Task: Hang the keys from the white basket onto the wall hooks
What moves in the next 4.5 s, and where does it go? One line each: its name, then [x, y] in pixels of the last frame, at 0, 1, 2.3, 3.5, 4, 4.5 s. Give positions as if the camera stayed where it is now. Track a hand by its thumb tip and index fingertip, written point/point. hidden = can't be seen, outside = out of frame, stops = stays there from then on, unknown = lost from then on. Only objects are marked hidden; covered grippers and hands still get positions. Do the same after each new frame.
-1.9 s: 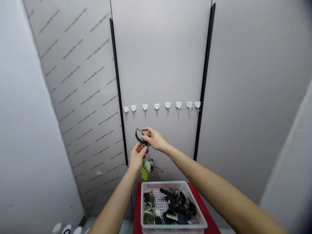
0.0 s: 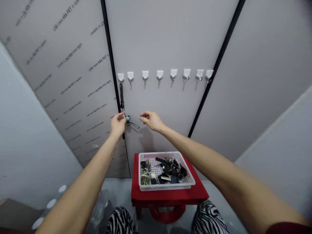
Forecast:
black key fob with braided strap: hidden hidden [156, 148] [132, 105] [133, 108] [133, 108]
left hand: [126, 120]/[125, 114] [155, 168]/[157, 165] [159, 143]/[158, 140] [133, 115]/[133, 111] [163, 174]/[163, 169] [157, 171]/[159, 169]
right hand: [140, 119]/[140, 117] [161, 160]/[160, 159] [157, 131]/[155, 129] [141, 107]/[141, 106] [174, 170]/[171, 168] [174, 166]/[170, 162]

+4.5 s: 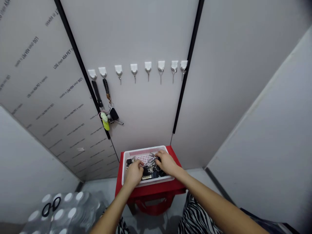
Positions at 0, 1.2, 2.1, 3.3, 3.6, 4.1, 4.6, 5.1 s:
black keys on silver clip: hidden [150, 154] [124, 95] stops
left hand: [140, 167]/[143, 165] [143, 164]/[144, 157] [119, 102]/[121, 97] [140, 169]/[142, 163] stops
right hand: [156, 160]/[154, 157] [149, 150]/[149, 151] [117, 82]/[117, 84] [157, 170]/[153, 166] [156, 161]/[155, 160] [156, 167]/[153, 162] [159, 160]/[157, 159] [157, 173]/[155, 169]

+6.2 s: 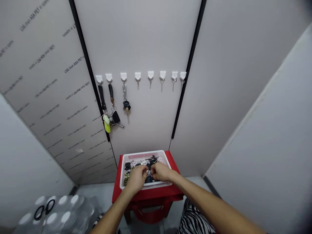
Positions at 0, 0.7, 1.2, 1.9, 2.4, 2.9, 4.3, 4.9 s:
black keys on silver clip: [149, 174] [149, 161] [140, 124] [138, 99] stops
small bunch of black keys: hidden hidden hidden hidden hidden hidden [153, 160] [154, 112]
left hand: [145, 173]/[149, 171] [150, 161]/[152, 157] [140, 123]/[140, 120] [136, 116]/[136, 111] [138, 167]/[140, 162] [138, 165]/[140, 162] unknown
right hand: [155, 177]/[151, 173] [148, 153]/[147, 150] [139, 115]/[139, 116] [142, 97]/[143, 95] [151, 165]/[147, 163] [149, 170]/[146, 166] [156, 154]/[154, 155] [156, 105]/[154, 106]

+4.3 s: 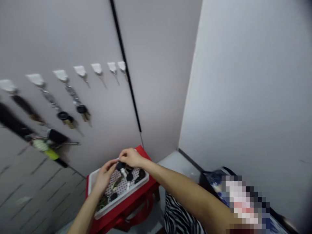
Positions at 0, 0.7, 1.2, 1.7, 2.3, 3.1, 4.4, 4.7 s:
small bunch of black keys: [120, 166] [100, 116] [89, 90] [91, 92] stops
black keys on metal ring: hidden hidden hidden hidden [125, 171] [123, 170] [106, 90] [106, 90]
right hand: [120, 159]/[118, 161] [94, 108]/[94, 110] [83, 80]/[85, 84] [122, 156]/[119, 156] [123, 168]/[124, 169] [120, 163]/[118, 165] [107, 88]/[107, 86] [125, 166]/[122, 167]

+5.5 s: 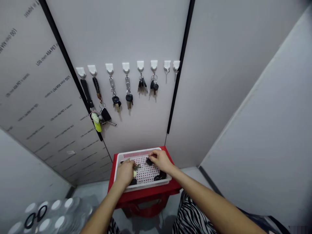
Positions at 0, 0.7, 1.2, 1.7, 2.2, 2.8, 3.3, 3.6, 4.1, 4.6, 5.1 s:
small bunch of black keys: [150, 161] [159, 123] [168, 75] [165, 83] stops
small bunch of black keys: [160, 176] [160, 176] [160, 176] [160, 176] [156, 177] [150, 162] [152, 153] [158, 137] [178, 81] [173, 83] [173, 83]
left hand: [131, 169]/[136, 167] [156, 125]/[156, 122] [168, 80]/[171, 72] [146, 151]/[150, 145] [144, 178]/[148, 177] [148, 160]/[147, 155] [152, 153]/[151, 144] [153, 136]/[155, 133] [179, 84]/[183, 75] [171, 98]/[173, 90] [134, 108]/[118, 85]
right hand: [150, 157]/[148, 158] [162, 117]/[161, 118] [172, 66]/[172, 67] [161, 126]/[157, 124] [158, 179]/[155, 178] [148, 158]/[146, 154] [152, 149]/[151, 152] [160, 131]/[158, 133] [182, 70]/[181, 72] [181, 80]/[180, 80] [141, 104]/[154, 79]

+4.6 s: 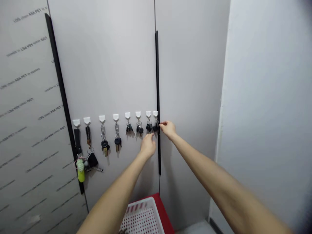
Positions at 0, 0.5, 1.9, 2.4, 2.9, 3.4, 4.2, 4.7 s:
keys with black strap and lime tag: [80, 163] [80, 163] hidden [75, 139] [69, 168] [130, 224] [122, 220] [122, 220]
black key fob with braided strap: [91, 151] [91, 151] hidden [83, 128] [57, 170] hidden hidden hidden
black keys on silver clip: [104, 141] [104, 141] [96, 126] [113, 166] [133, 216] hidden hidden hidden
black keys on silver clip: [117, 138] [117, 138] [117, 138] [117, 138] [117, 138] [117, 136] [128, 207] hidden
left hand: [153, 142]/[154, 134] [118, 159]/[106, 138] unknown
right hand: [161, 125]/[160, 125] [125, 154]/[135, 132] [90, 118]/[89, 121] [104, 159]/[104, 163] [130, 208]/[127, 215] [113, 135]/[116, 132] [125, 188]/[122, 189] [141, 126]/[140, 126]

